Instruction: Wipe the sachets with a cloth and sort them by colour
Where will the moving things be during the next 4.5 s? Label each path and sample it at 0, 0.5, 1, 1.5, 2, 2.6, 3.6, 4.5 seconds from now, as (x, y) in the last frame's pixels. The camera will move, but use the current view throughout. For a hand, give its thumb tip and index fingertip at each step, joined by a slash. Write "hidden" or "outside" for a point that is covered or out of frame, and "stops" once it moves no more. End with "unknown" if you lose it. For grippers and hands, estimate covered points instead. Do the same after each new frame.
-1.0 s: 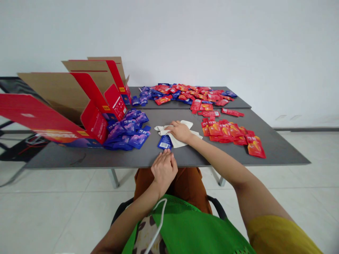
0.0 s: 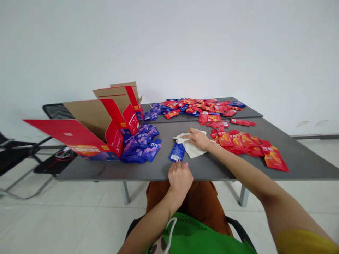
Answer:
white cloth: (192, 146) (189, 155) (195, 146) (194, 147) (197, 146) stops
left hand: (186, 165)/(184, 166) (186, 164)/(185, 168) (180, 158)/(173, 154) (179, 163)/(171, 156) (151, 137)/(147, 130) (134, 136)/(135, 133) (118, 123)/(112, 121) (164, 144)/(160, 133)
right hand: (188, 142)/(182, 138) (182, 154)/(176, 150) (187, 142)/(185, 137) (188, 141)/(187, 136) (191, 141)/(188, 136) (193, 141)/(190, 136) stops

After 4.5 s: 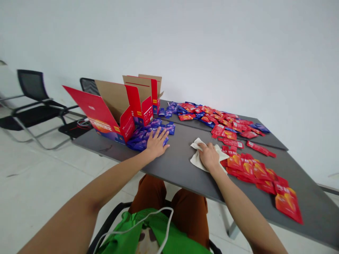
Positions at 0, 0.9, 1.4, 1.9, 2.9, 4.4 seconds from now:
white cloth: (201, 157) (202, 157) (201, 156) (200, 157) (201, 157) (189, 168)
red sachet: (186, 117) (186, 117) (186, 117) (186, 116) (191, 136) (186, 148)
left hand: (169, 143)/(168, 131) (174, 133)/(176, 129) (168, 133)/(170, 133) (181, 119)/(180, 121) (193, 140)/(188, 141) (181, 173)/(181, 173)
right hand: (199, 149)/(199, 144) (200, 149)/(200, 143) (199, 149)/(199, 143) (201, 149)/(202, 141) (202, 149)/(204, 143) (178, 162)/(174, 156)

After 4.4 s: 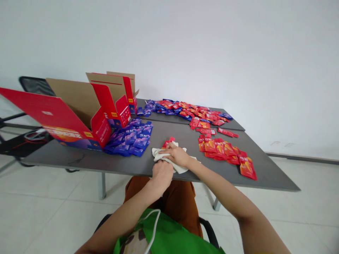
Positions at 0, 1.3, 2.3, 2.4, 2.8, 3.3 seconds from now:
white cloth: (174, 160) (179, 146) (169, 155) (172, 150) (170, 153) (175, 148)
red sachet: (169, 143) (166, 151) (162, 157) (162, 158) (160, 156) (164, 155)
left hand: (167, 166)/(168, 167) (168, 167)/(166, 166) (161, 152)/(164, 150) (161, 152)/(166, 151) (161, 153)/(166, 150) (162, 157)/(166, 154)
right hand: (163, 157)/(159, 152) (172, 142)/(170, 138) (162, 147)/(159, 142) (165, 143)/(163, 138) (165, 144)/(163, 139) (169, 144)/(170, 140)

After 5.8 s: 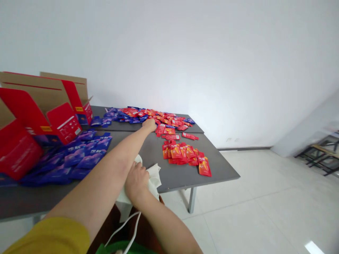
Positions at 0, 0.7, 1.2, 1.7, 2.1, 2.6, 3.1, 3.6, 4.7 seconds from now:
white cloth: (148, 180) (141, 178) (140, 179) (139, 168) (146, 177) (138, 168) (139, 173) (135, 171) (138, 156)
red sachet: (160, 130) (154, 133) (121, 160) (126, 166) (129, 168) (130, 179) (129, 169) (126, 158) (130, 166)
right hand: (136, 169)/(134, 167) (142, 168)/(140, 166) (135, 167)/(138, 160) (130, 160)/(136, 155) (142, 167)/(146, 158) (134, 158)/(135, 159) (129, 166)/(126, 161) (136, 165)/(124, 167) (134, 151)/(126, 147)

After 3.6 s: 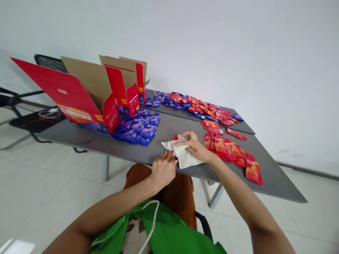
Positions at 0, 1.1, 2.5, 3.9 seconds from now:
white cloth: (184, 153) (182, 141) (183, 146) (183, 145)
red sachet: (175, 140) (175, 146) (173, 139) (170, 147)
left hand: (175, 162)/(173, 159) (176, 160)/(175, 157) (168, 141)/(172, 143) (167, 149)/(172, 148)
right hand: (185, 148)/(175, 147) (179, 136)/(173, 130) (186, 138)/(183, 130) (179, 136)/(178, 134)

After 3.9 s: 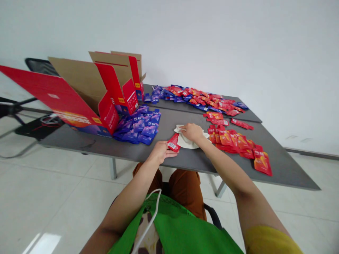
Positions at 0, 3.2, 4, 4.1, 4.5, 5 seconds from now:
white cloth: (186, 139) (190, 156) (194, 144) (192, 141) (188, 141) (191, 148)
red sachet: (215, 116) (206, 114) (173, 132) (175, 133) (174, 135) (177, 128)
left hand: (171, 145)/(176, 143) (207, 116)/(205, 112) (177, 135)/(177, 136) (178, 140)/(178, 143) (171, 141)/(179, 141) (182, 135)/(174, 127)
right hand: (181, 130)/(180, 128) (170, 148)/(168, 142) (190, 129)/(194, 125) (189, 129)/(190, 126) (183, 132)/(183, 130) (182, 136)/(182, 135)

